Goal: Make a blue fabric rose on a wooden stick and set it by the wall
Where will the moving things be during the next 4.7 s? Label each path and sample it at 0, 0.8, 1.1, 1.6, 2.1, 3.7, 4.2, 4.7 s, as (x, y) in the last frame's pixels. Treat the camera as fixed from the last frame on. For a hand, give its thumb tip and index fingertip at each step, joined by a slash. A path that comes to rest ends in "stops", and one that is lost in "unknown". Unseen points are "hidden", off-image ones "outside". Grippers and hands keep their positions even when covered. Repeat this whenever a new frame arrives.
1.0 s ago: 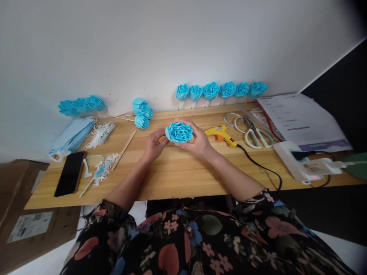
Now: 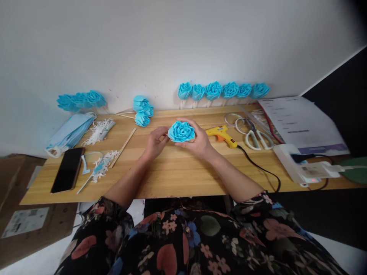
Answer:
blue fabric rose on a wooden stick: (181, 132) (176, 129) (179, 129) (181, 127) (182, 130) hidden (170, 125) (162, 126)
right hand: (173, 148)/(175, 121) (174, 148)/(177, 111) (174, 142)/(177, 117) (175, 138)/(181, 121) (173, 140)/(180, 121) unknown

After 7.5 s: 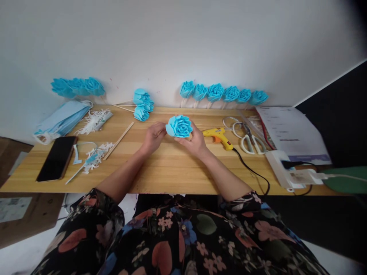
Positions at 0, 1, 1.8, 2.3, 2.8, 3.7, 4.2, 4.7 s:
left hand: (169, 129)/(171, 132) (166, 127)/(172, 122) (172, 131)/(169, 133) (174, 132)/(170, 134) (175, 135)/(172, 135) (171, 130)/(168, 132) (174, 133)/(172, 134) (168, 126)/(165, 130)
right hand: (172, 139)/(175, 118) (176, 134)/(181, 114) (174, 135)/(181, 116) (175, 138)/(186, 106) (179, 131)/(186, 111) (180, 131)/(182, 126) (179, 130)/(183, 131) (186, 125)/(185, 123)

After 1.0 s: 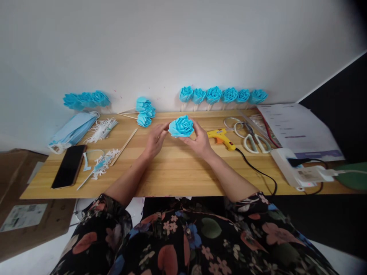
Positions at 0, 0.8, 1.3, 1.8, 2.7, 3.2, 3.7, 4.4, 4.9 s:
left hand: (167, 131)/(173, 126) (173, 135)/(171, 137) (175, 136)/(172, 138) (177, 139)/(174, 139) (172, 134)/(170, 136) (176, 137)/(173, 138) (169, 130)/(167, 134) (176, 135)/(172, 136) (170, 131)/(168, 134)
right hand: (177, 138)/(181, 119) (175, 139)/(181, 120) (176, 142)/(185, 111) (180, 135)/(185, 115) (180, 134)/(182, 130) (180, 134)/(184, 134) (186, 129)/(185, 127) (179, 134)/(183, 135) (181, 132)/(183, 128)

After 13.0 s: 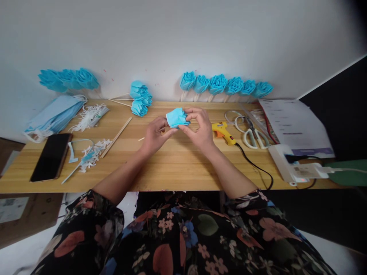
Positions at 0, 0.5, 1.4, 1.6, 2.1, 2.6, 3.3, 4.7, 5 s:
blue fabric rose on a wooden stick: (177, 118) (177, 118) (177, 118) (177, 117) (176, 117) (178, 118) (177, 118) (180, 126) (177, 120)
left hand: (179, 129)/(171, 131) (176, 127)/(171, 131) (176, 128)/(170, 128) (176, 127)/(171, 130) (173, 126)/(171, 130) (176, 126)/(171, 130) (176, 126)/(171, 130) (173, 128)/(172, 129) (169, 124)/(170, 125)
right hand: (179, 125)/(185, 122) (179, 125)/(184, 125) (180, 124)/(184, 124) (179, 125)/(184, 124) (188, 119)/(187, 113) (181, 124)/(184, 120) (184, 122)/(183, 122) (175, 148)/(184, 108) (196, 125)/(193, 118)

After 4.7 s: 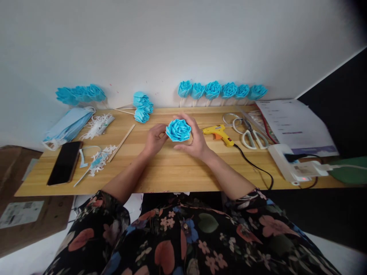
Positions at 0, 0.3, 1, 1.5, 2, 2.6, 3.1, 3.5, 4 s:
blue fabric rose on a wooden stick: (178, 131) (176, 125) (175, 124) (178, 124) (175, 119) (161, 109) (167, 114) (201, 108) (212, 101)
left hand: (172, 132)/(172, 133) (169, 129)/(170, 130) (165, 129)/(166, 132) (166, 127)/(167, 130) (166, 126)/(165, 130) (158, 122)/(160, 125) (163, 124)/(165, 128) (166, 125)/(167, 117) (173, 171)/(170, 154)
right hand: (173, 150)/(180, 115) (191, 129)/(188, 123) (185, 126)/(182, 124) (191, 121)/(189, 123) (216, 107)/(209, 110) (190, 121)/(188, 132) (175, 138)/(186, 102) (194, 119)/(208, 93) (209, 110)/(217, 87)

